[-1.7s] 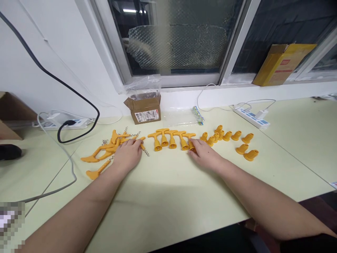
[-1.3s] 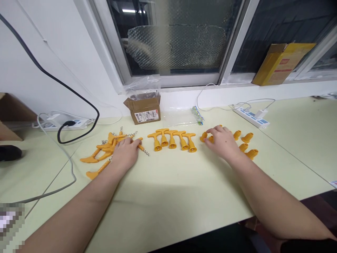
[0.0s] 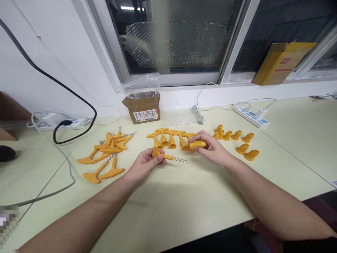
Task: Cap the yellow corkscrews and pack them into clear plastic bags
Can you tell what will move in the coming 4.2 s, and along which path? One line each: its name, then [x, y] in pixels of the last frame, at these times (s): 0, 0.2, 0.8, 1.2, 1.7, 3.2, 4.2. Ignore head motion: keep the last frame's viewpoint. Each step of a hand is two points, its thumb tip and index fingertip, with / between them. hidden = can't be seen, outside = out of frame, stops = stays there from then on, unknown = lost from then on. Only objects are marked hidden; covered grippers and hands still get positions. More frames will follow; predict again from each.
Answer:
yellow T-handle corkscrew: [162, 155] [160, 152] [163, 156] [164, 159] [164, 165] [165, 170] [156, 147]
yellow corkscrew cap: [197, 144] [194, 146] [184, 155] [186, 158] [187, 160] [185, 171] [168, 160]
left hand: [163, 156]/[163, 154] [161, 152]/[160, 151] [167, 157]/[165, 157] [171, 162]/[168, 160] [169, 167]/[169, 163] [166, 173]/[173, 172] [157, 149]/[153, 140]
right hand: [197, 148]/[190, 143] [193, 152]/[190, 140] [188, 159]/[183, 156] [185, 161]/[184, 157] [183, 161]/[183, 159] [180, 163]/[184, 168] [185, 156]/[185, 158]

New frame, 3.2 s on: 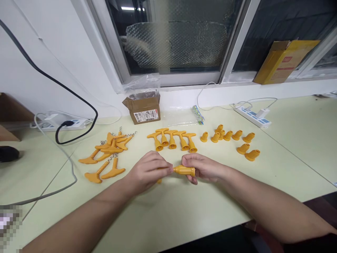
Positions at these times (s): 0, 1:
yellow T-handle corkscrew: [165, 170] [156, 147]
yellow corkscrew cap: [185, 171] [168, 161]
left hand: [167, 173]/[173, 173] [157, 149]/[153, 140]
right hand: [180, 163]/[184, 168] [185, 157]/[185, 158]

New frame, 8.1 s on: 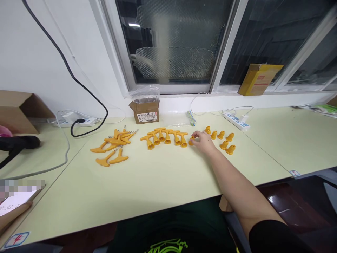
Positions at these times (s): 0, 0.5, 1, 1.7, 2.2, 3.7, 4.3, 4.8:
yellow T-handle corkscrew: [120, 157] [120, 157] [120, 157] [128, 144] [152, 140] [147, 134] [141, 140] [140, 139]
yellow corkscrew cap: [192, 141] [191, 140] [189, 135] [186, 131] [173, 139] [157, 143] [140, 149] [136, 149]
right hand: [192, 140]/[192, 138] [192, 140]/[193, 138] [192, 137]/[193, 136] [182, 132]/[184, 131] [174, 144]/[174, 139] [166, 150]/[167, 150] [198, 134]/[199, 132] [204, 137]/[204, 133]

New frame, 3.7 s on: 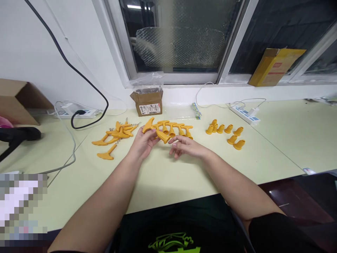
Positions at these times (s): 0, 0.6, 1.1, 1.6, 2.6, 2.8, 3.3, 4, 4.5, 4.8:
yellow T-handle corkscrew: [151, 126] [144, 133] stops
yellow corkscrew cap: [163, 137] [144, 142] [139, 143] stops
yellow T-handle corkscrew: hidden hidden [114, 135] [109, 124] [155, 133] [157, 135] [160, 139] [157, 138] [157, 137] [159, 143]
yellow corkscrew cap: [210, 129] [210, 129] [210, 130] [205, 126] [186, 131] [181, 136] [179, 139] [176, 139] [174, 140] [178, 146]
left hand: [156, 130]/[149, 126] [146, 137]/[144, 131] [129, 138]/[125, 136] [117, 120]/[112, 123] [160, 132]/[155, 134] [164, 134]/[158, 135] [172, 142]/[160, 139] [169, 141]/[157, 138] [168, 140]/[156, 137] [171, 147]/[159, 143]
right hand: [172, 144]/[172, 144] [204, 128]/[206, 125] [210, 131]/[210, 126] [204, 127]/[203, 123] [184, 136]/[183, 131] [181, 139]/[179, 134] [176, 140]/[177, 140] [175, 141]/[177, 139] [172, 145]/[173, 139] [173, 141]/[173, 149]

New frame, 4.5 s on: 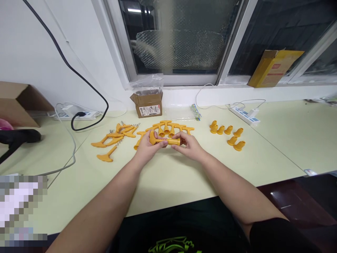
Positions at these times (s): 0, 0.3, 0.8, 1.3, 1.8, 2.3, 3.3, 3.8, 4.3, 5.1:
yellow T-handle corkscrew: [156, 139] [159, 145] [165, 140] stops
yellow corkscrew cap: [174, 142] [177, 148] [177, 150] [173, 151] [163, 154] stops
yellow T-handle corkscrew: hidden hidden hidden [124, 133] [123, 128] [114, 126] [152, 137] [153, 138] [158, 141] [155, 141]
yellow corkscrew cap: [214, 129] [214, 129] [214, 129] [214, 129] [214, 129] [213, 127] [187, 134] [183, 135] [176, 142] [174, 141]
left hand: [168, 142]/[156, 139] [171, 149]/[158, 144] [140, 131]/[141, 129] [132, 137]/[134, 134] [128, 129]/[129, 126] [110, 124]/[111, 123] [160, 138]/[150, 134] [162, 138]/[151, 134] [169, 142]/[159, 138] [169, 145]/[155, 139]
right hand: [171, 147]/[173, 141] [172, 142]/[173, 151] [171, 145]/[174, 145] [171, 158]/[166, 150] [169, 158]/[164, 152] [206, 128]/[208, 122] [184, 138]/[188, 130] [182, 139]/[183, 134] [175, 145]/[176, 140] [171, 145]/[172, 142]

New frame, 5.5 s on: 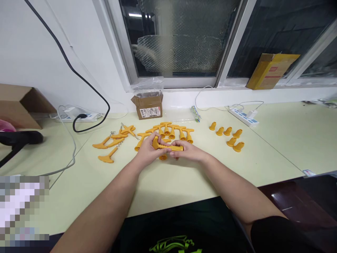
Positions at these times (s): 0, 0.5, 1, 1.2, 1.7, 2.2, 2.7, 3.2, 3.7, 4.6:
yellow T-handle corkscrew: [159, 145] [158, 149] [175, 137] [177, 144] [172, 145] [172, 145] [172, 145] [172, 145] hidden hidden
yellow corkscrew cap: [177, 148] [175, 160] [179, 149] [179, 156] [174, 158] stops
yellow T-handle corkscrew: [129, 130] [129, 130] [129, 129] [129, 131] [128, 125] [139, 125] [151, 134] [157, 137] [160, 141] [161, 148]
yellow corkscrew cap: [220, 131] [220, 131] [220, 131] [220, 131] [216, 133] [213, 135] [185, 137] [182, 140] [179, 142] [177, 151]
left hand: [171, 151]/[159, 144] [167, 147]/[164, 144] [135, 136]/[136, 133] [137, 137]/[136, 137] [131, 133]/[127, 129] [143, 130]/[136, 124] [155, 133]/[152, 131] [162, 136]/[158, 134] [171, 144]/[162, 141] [173, 154]/[162, 149]
right hand: [170, 152]/[171, 151] [170, 153]/[167, 161] [176, 144]/[176, 137] [173, 152]/[174, 150] [211, 128]/[214, 124] [213, 137]/[211, 131] [180, 142]/[184, 136] [176, 144]/[179, 139] [174, 145]/[174, 143] [174, 147]/[172, 153]

